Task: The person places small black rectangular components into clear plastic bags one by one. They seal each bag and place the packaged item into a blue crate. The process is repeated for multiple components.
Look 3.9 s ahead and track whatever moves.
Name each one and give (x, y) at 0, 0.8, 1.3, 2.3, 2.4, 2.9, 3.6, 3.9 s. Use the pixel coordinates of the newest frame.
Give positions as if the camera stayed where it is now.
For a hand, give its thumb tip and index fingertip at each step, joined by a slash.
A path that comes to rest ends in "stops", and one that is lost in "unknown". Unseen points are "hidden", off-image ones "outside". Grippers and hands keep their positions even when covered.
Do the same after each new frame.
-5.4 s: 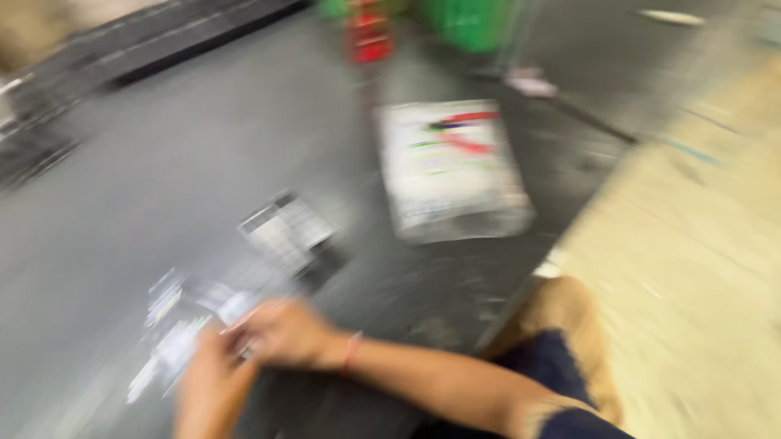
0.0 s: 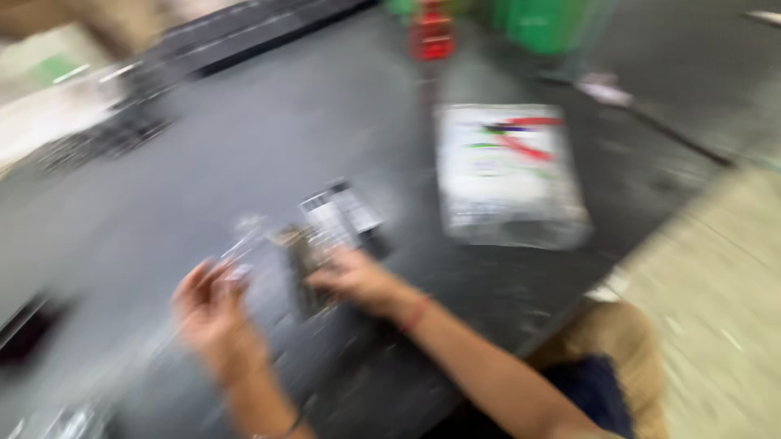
black component in clear plastic bag: (299, 271) (311, 275) (307, 277) (282, 283) (264, 284) (284, 283) (320, 279) (332, 267)
right hand: (314, 282)/(307, 267) (325, 279)/(313, 263) (313, 291)/(309, 273) (302, 302)/(299, 285) (303, 292)/(302, 260) (317, 263)/(311, 255) (342, 240)/(333, 237) (349, 236)/(335, 233)

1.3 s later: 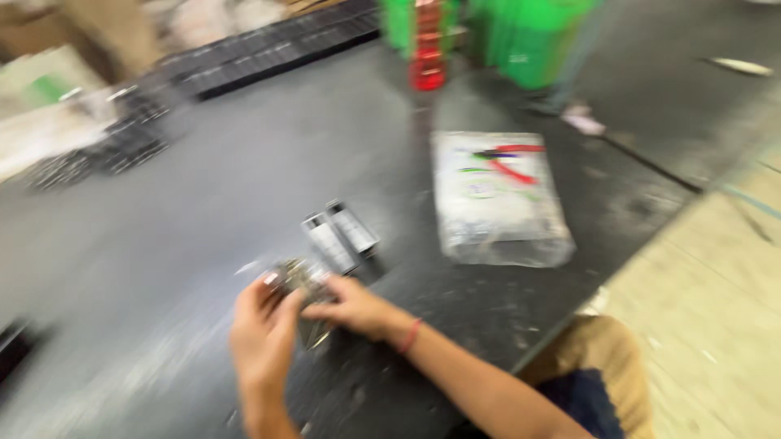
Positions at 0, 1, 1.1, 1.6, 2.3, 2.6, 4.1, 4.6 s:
black component in clear plastic bag: (301, 299) (280, 304) (259, 307) (281, 304) (319, 299) (324, 290) (332, 278) (332, 279)
left hand: (290, 296)/(272, 278) (252, 285)/(263, 273) (252, 288)/(255, 280) (310, 275)/(302, 261) (318, 291)/(304, 278) (331, 274)/(317, 263) (331, 273)/(331, 260) (336, 277)/(322, 256)
right hand: (307, 313)/(302, 294) (296, 324)/(292, 307) (298, 313)/(296, 281) (313, 284)/(306, 275) (337, 260)/(328, 257) (345, 256)/(331, 253) (354, 248)/(340, 251) (347, 257)/(336, 252)

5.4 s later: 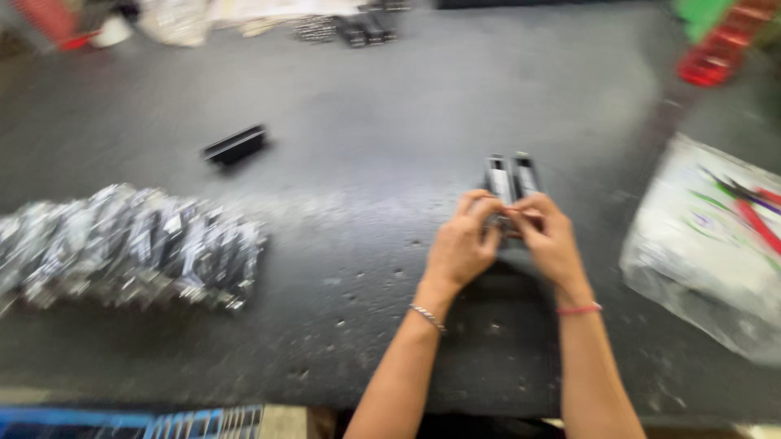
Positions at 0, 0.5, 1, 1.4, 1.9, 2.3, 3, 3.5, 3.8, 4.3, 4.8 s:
black component in clear plastic bag: (500, 227) (510, 206) (300, 215) (239, 253) (252, 269) stops
black rectangular component with metal insert: (498, 180) (498, 180) (498, 180) (498, 180) (498, 180) (499, 194) (455, 203) (459, 203) (458, 210) stops
black rectangular component with metal insert: (526, 178) (526, 178) (526, 178) (526, 178) (526, 178) (526, 178) (520, 195) (488, 201) stops
left hand: (494, 227)/(499, 208) (513, 218)/(502, 181) (320, 200)/(314, 184) (251, 226)/(238, 210) (316, 214)/(295, 185) (510, 238)/(503, 211) (471, 241)/(459, 231) (482, 245)/(464, 224) (465, 224)/(447, 214) (458, 226)/(447, 216) unknown
right hand: (514, 211)/(513, 210) (523, 203)/(533, 203) (510, 198)/(513, 195) (511, 201)/(511, 192) (575, 197)/(574, 191) (564, 203)/(566, 196) (515, 214)/(524, 201) (503, 230)/(506, 212) (590, 304)/(587, 293) (700, 260)/(718, 241) (714, 254)/(712, 249)

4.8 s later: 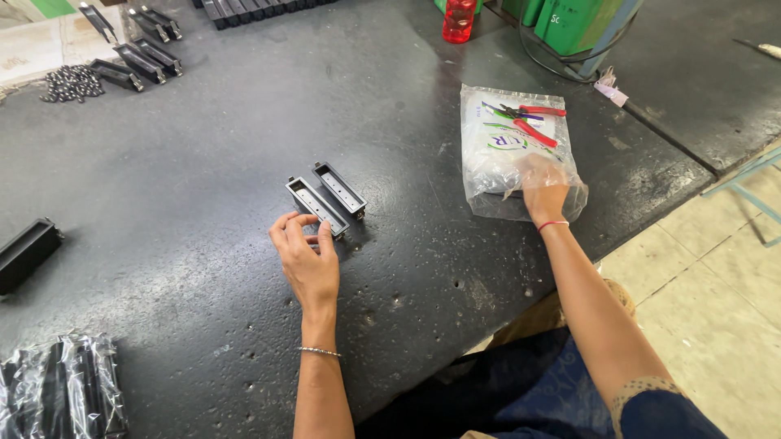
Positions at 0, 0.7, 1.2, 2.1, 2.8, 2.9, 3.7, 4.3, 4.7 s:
small clear plastic bag: hidden hidden hidden (593, 191) (537, 261) (507, 267) (300, 237) (301, 239) (295, 227)
right hand: (519, 157)/(517, 154) (522, 157)/(527, 153) (528, 162)/(525, 157) (676, 165)/(681, 166) (558, 248)/(547, 226) (510, 257)/(501, 235) (529, 205)/(530, 199) (479, 137)/(487, 123) (492, 170)/(500, 154)

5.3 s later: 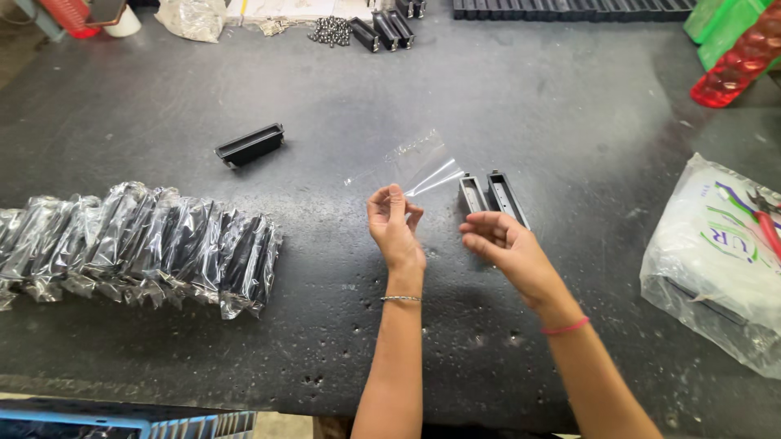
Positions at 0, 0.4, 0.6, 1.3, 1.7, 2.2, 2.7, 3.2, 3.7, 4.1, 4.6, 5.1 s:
small clear plastic bag: (409, 183) (495, 324) (483, 322) (478, 298) (479, 298) (487, 300) (488, 300) (483, 290) (494, 300) (494, 310) (439, 292) (589, 237)
left hand: (396, 188)/(394, 190) (407, 189)/(394, 177) (483, 239)/(476, 229) (474, 218)/(473, 219) (481, 216)/(478, 232) (483, 222)/(481, 224) (482, 218)/(479, 220) (480, 212)/(473, 236) (467, 205)/(473, 220) (452, 209)/(453, 223) (439, 198)/(444, 220) (543, 277)/(532, 298)
right hand: (473, 240)/(473, 219) (481, 261)/(477, 265) (476, 260)/(476, 259) (495, 227)/(493, 227) (500, 219)/(498, 230) (494, 228)/(494, 227) (497, 227)/(497, 225) (504, 215)/(502, 237) (507, 221)/(494, 225) (527, 220)/(519, 237) (508, 243)/(486, 246) (583, 216)/(582, 195)

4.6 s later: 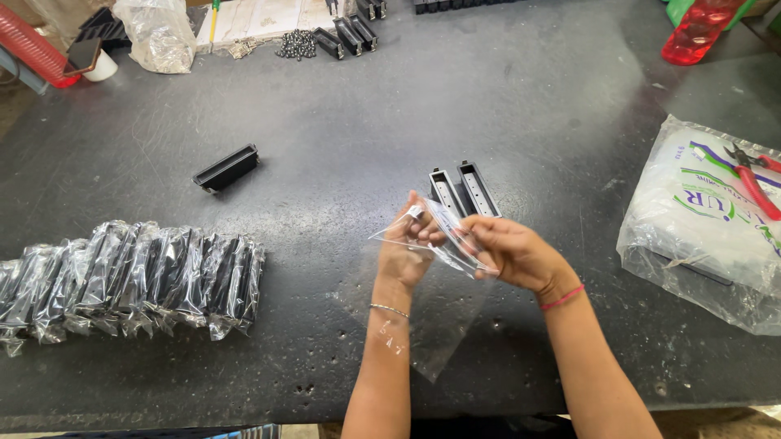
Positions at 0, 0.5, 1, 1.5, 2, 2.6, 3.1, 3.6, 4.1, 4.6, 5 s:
black rectangular component with metal insert: (448, 201) (448, 201) (448, 201) (448, 201) (448, 201) (448, 201) (447, 222) (434, 239) (416, 225) (421, 215) (414, 217)
small clear plastic bag: (421, 287) (563, 213) (559, 216) (480, 230) (403, 236) (371, 243) (364, 250) (379, 243) (401, 218) (404, 213) (409, 221)
left hand: (411, 194)/(418, 215) (526, 259)/(518, 281) (532, 268)/(521, 292) (426, 217)/(428, 219) (359, 221)/(338, 206) (396, 231)/(398, 202) (391, 211)/(392, 199) (418, 215)/(417, 202) (459, 222)/(456, 210) (421, 257)/(409, 234) (451, 268)/(444, 250)
right hand: (483, 229)/(462, 235) (550, 193)/(547, 172) (504, 201)/(551, 161) (446, 256)/(466, 180) (423, 285)/(423, 213) (452, 236)/(455, 219) (470, 225)/(471, 221) (453, 237)/(449, 237) (444, 251)/(441, 238) (436, 242)/(442, 226) (440, 240)/(438, 233)

